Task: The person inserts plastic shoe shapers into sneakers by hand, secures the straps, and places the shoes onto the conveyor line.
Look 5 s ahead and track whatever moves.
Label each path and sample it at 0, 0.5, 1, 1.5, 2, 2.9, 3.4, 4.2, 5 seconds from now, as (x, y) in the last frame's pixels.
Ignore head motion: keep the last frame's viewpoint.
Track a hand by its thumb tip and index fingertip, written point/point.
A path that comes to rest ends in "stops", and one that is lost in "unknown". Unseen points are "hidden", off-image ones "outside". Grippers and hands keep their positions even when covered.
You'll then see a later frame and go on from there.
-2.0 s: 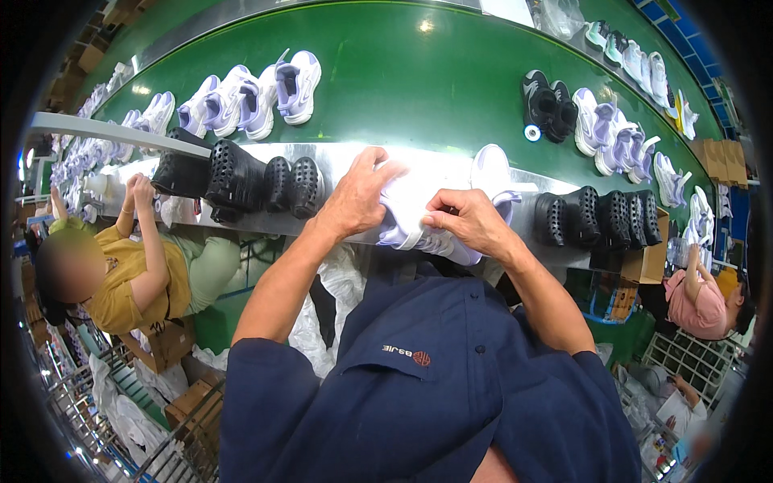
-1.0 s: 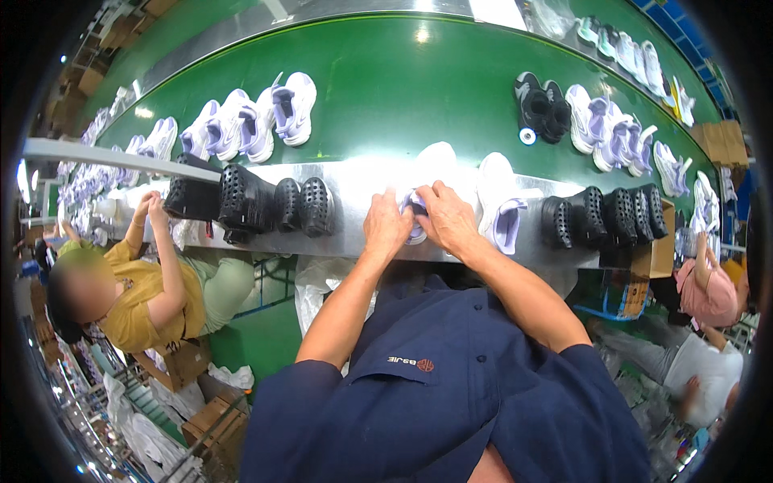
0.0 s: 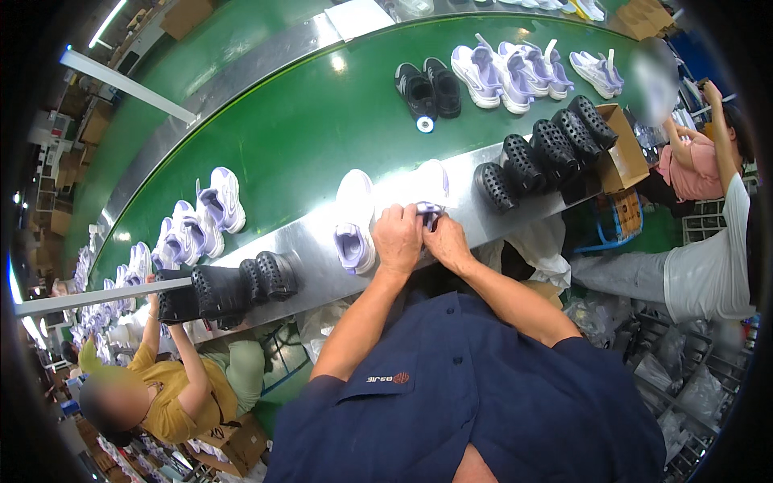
white and lavender sneaker: (354, 221) (354, 221) (354, 221) (354, 221) (354, 221) (354, 221) (357, 215) (255, 180) (233, 211)
white and lavender sneaker: (431, 197) (424, 204) (423, 192) (414, 215) (414, 215) (421, 213) (419, 212) (284, 168) (256, 190)
pair of black sneakers: (428, 89) (428, 89) (428, 89) (428, 89) (428, 89) (428, 89) (428, 89) (428, 89) (290, 161)
left hand: (415, 218)/(413, 212) (418, 222)/(402, 230) (421, 223)/(414, 229) (400, 224)/(402, 228) (402, 226)/(405, 230) (413, 228)/(408, 224) (375, 263)/(374, 245) (295, 207)/(283, 198) (309, 209)/(291, 190)
right hand: (423, 224)/(436, 224) (410, 233)/(412, 232) (418, 228)/(425, 228) (417, 197)/(420, 206) (415, 207)/(422, 217) (438, 228)/(445, 221) (430, 229)/(438, 224) (424, 159)/(423, 132) (312, 201)/(306, 189)

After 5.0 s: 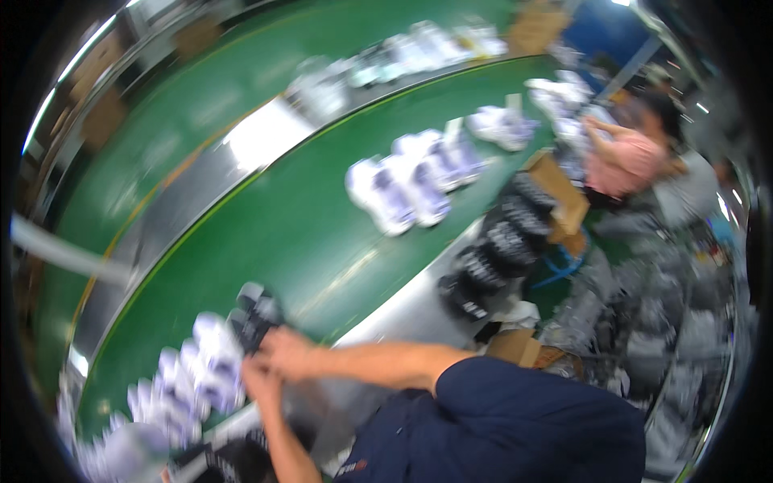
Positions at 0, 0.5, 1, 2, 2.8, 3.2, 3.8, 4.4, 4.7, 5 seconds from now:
white and lavender sneaker: (379, 196) (394, 196) (390, 194) (349, 344) (372, 357) (372, 357) (372, 357) (372, 357) (366, 340) (378, 339)
white and lavender sneaker: (418, 188) (430, 189) (424, 182) (394, 331) (413, 331) (420, 331) (435, 333) (433, 318) (417, 320) (414, 324)
black perforated shoe shaper: (461, 298) (461, 298) (461, 298) (461, 298) (467, 297) (425, 324) (431, 314) (428, 309) (419, 296) hidden
left hand: (288, 357)/(263, 341) (285, 353)/(271, 340) (311, 360)/(306, 352) (372, 339)/(350, 313) (395, 316)/(385, 317) (410, 306)/(401, 306) (430, 311)/(423, 310) (425, 338)/(403, 328) (406, 346)/(391, 345) (348, 395)/(338, 393)
right hand: (290, 352)/(281, 341) (412, 224)/(409, 201) (410, 223)/(409, 198) (390, 372)/(385, 357) (494, 315)/(510, 308) (444, 342)/(461, 337) (438, 333)/(445, 322) (434, 315)/(440, 300) (428, 313)/(433, 299) (444, 316)/(450, 301)

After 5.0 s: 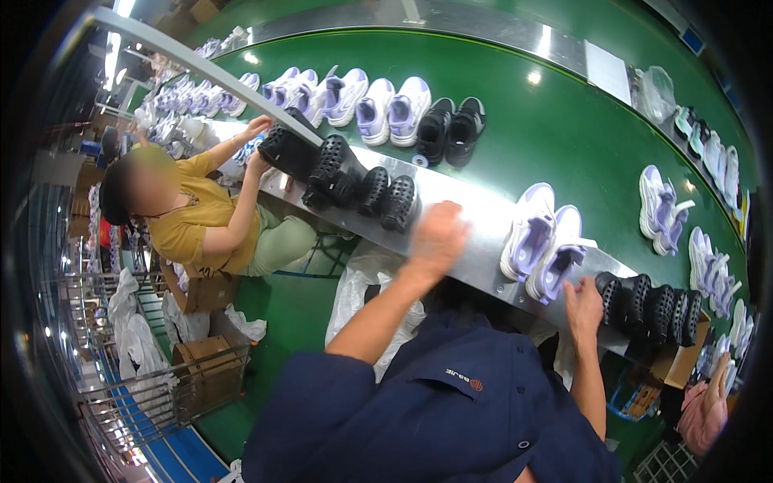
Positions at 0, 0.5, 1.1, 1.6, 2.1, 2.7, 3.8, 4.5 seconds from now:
white and lavender sneaker: (528, 231) (528, 231) (528, 231) (523, 232) (509, 231) (515, 239) (516, 235) (502, 252)
black perforated shoe shaper: (399, 203) (333, 167) (509, 275) (534, 245) (516, 235) hidden hidden hidden
left hand: (458, 227)/(454, 217) (356, 188)/(336, 178) (519, 243)/(518, 234) (528, 229)/(534, 225) (508, 234)/(509, 217) (495, 247)/(495, 229) (510, 256)/(497, 253) (490, 242)/(493, 239)
right hand: (566, 282)/(578, 281) (519, 248)/(525, 241) (511, 298)/(535, 292) (534, 265)/(546, 268) (517, 251)/(529, 244) (521, 243)/(520, 226) (539, 240)/(532, 238) (529, 239)/(530, 229)

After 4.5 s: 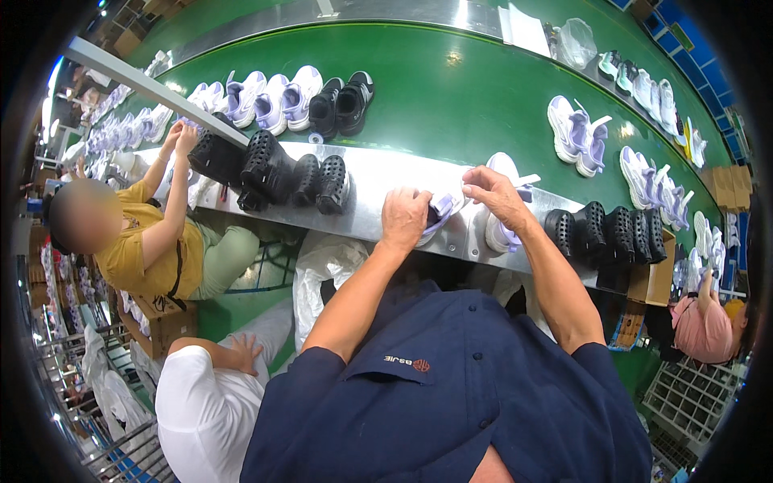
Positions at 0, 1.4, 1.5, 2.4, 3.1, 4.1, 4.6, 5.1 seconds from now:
white and lavender sneaker: (440, 208) (434, 213) (434, 214) (439, 228) (424, 207) (447, 197) stops
white and lavender sneaker: (504, 203) (504, 203) (504, 203) (504, 203) (504, 203) (508, 206) (519, 212) (519, 205)
left hand: (425, 202)/(428, 198) (387, 207)/(410, 178) (387, 207)/(411, 178) (399, 210)/(424, 180) (404, 214)/(395, 202) (485, 220)/(476, 209) (491, 207)/(486, 207) (515, 220)/(498, 217)
right hand: (463, 189)/(462, 181) (438, 205)/(441, 207) (437, 205)/(441, 207) (436, 220)/(441, 221) (482, 199)/(482, 201) (504, 235)/(510, 239) (501, 224)/(501, 214) (492, 228)/(490, 232)

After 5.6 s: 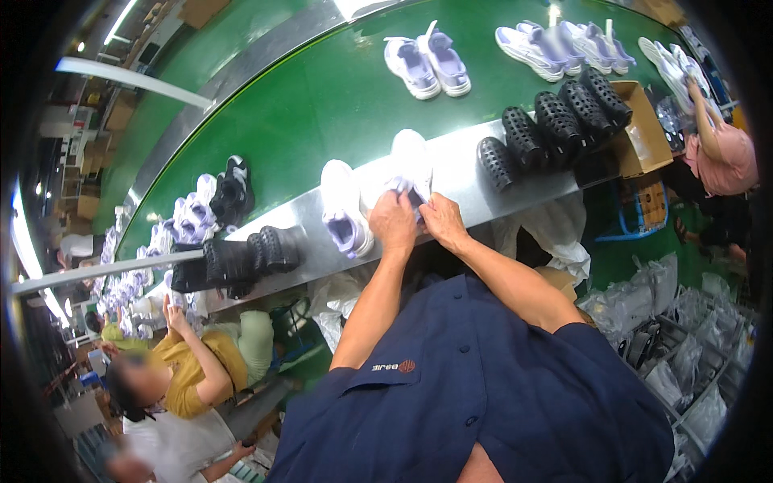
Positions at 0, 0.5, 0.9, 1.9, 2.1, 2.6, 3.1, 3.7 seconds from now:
white and lavender sneaker: (344, 209) (344, 209) (344, 209) (344, 209) (344, 209) (344, 209) (338, 212) (280, 171)
white and lavender sneaker: (411, 173) (397, 195) (415, 196) (405, 191) (403, 188) (405, 187) (391, 193) (307, 160)
left hand: (405, 194)/(400, 203) (388, 219)/(383, 222) (403, 210)/(407, 213) (401, 208)/(403, 210) (399, 207)/(398, 210) (395, 206)/(390, 202) (360, 253)/(359, 238) (311, 196)/(311, 189)
right hand: (422, 205)/(426, 211) (386, 230)/(387, 229) (420, 169)/(424, 180) (420, 205)/(423, 211) (415, 207)/(419, 214) (423, 209)/(433, 203) (409, 212)/(414, 204) (408, 122)/(402, 95)

